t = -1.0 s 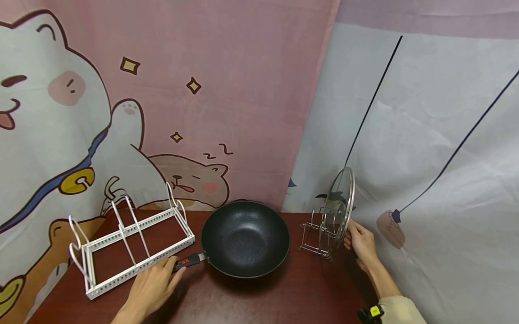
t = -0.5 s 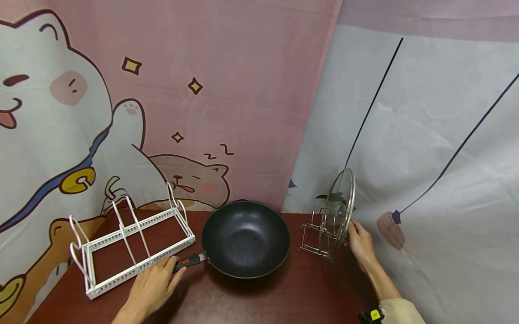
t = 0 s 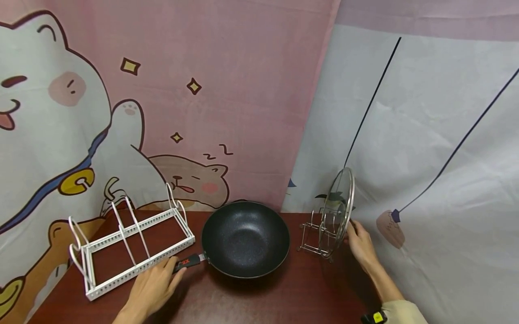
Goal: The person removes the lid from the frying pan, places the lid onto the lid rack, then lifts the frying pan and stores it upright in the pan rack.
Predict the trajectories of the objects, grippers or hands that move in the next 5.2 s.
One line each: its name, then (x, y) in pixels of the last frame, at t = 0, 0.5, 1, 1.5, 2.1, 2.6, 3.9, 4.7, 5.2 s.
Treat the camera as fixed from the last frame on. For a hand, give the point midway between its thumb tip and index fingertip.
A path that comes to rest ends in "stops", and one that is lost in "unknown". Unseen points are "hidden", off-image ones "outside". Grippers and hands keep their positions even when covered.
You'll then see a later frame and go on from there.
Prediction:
right hand: (355, 220) (361, 216) (366, 204) (359, 199) (325, 215) (289, 236) (280, 258) (284, 259) (284, 256)

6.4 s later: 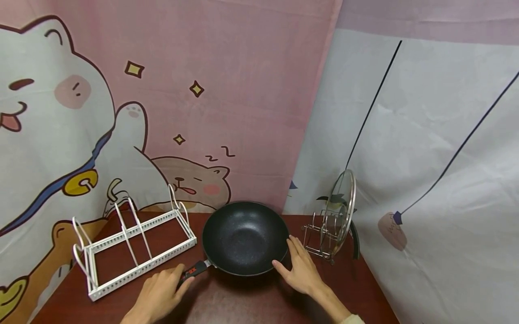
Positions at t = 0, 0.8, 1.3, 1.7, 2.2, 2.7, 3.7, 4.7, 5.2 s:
left hand: (195, 280) (196, 280) (198, 282) (199, 286) (202, 290) (203, 292) (205, 293) (216, 298) (222, 300)

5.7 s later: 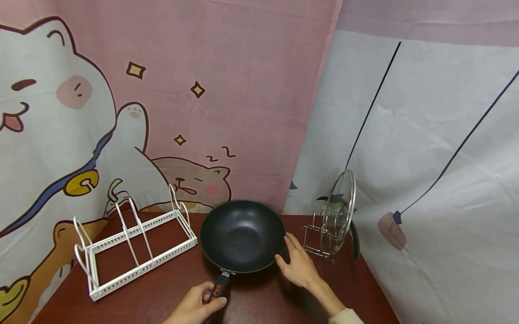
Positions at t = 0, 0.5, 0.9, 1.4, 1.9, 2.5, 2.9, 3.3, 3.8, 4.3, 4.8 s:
left hand: (229, 300) (233, 300) (236, 301) (239, 301) (244, 303) (252, 304) (254, 304) (259, 303) (261, 303) (253, 297) (253, 291)
right hand: (286, 246) (287, 244) (284, 247) (281, 251) (281, 250) (282, 247) (282, 246) (283, 245) (283, 244) (281, 252) (273, 267)

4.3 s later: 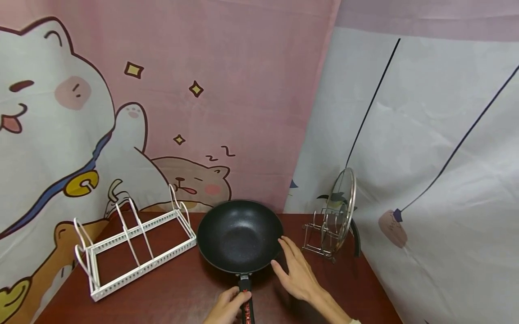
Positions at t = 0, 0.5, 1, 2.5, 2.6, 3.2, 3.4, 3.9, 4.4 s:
left hand: (254, 296) (254, 290) (255, 287) (260, 279) stops
right hand: (281, 250) (273, 266) (265, 292) outside outside (239, 323) (242, 321) stops

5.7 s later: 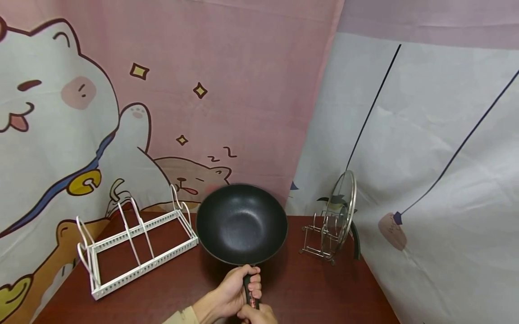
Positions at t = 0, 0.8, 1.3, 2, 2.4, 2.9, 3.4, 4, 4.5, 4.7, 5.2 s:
black frying pan: (242, 226) (232, 216) (223, 208) (197, 203) (179, 199) (165, 195) (151, 192) (138, 191) (131, 189) (129, 188) (128, 185)
left hand: (264, 273) (261, 263) (256, 257) (239, 251) (228, 246) (218, 241) (210, 238) (201, 236) (195, 237) stops

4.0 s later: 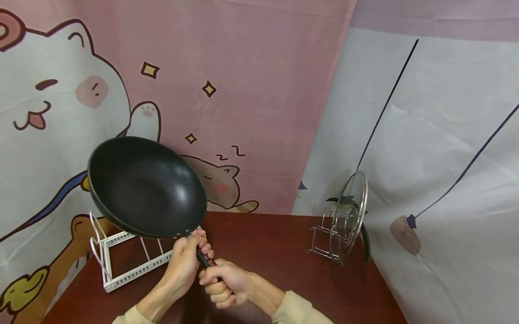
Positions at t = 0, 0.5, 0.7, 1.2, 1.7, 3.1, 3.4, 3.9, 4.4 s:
black frying pan: (148, 188) (141, 186) (139, 185) (138, 182) (139, 182) (146, 183) (150, 186) (156, 190) (160, 193)
right hand: (217, 283) (212, 279) (212, 278) (207, 279) (208, 278) (209, 272) (211, 271) stops

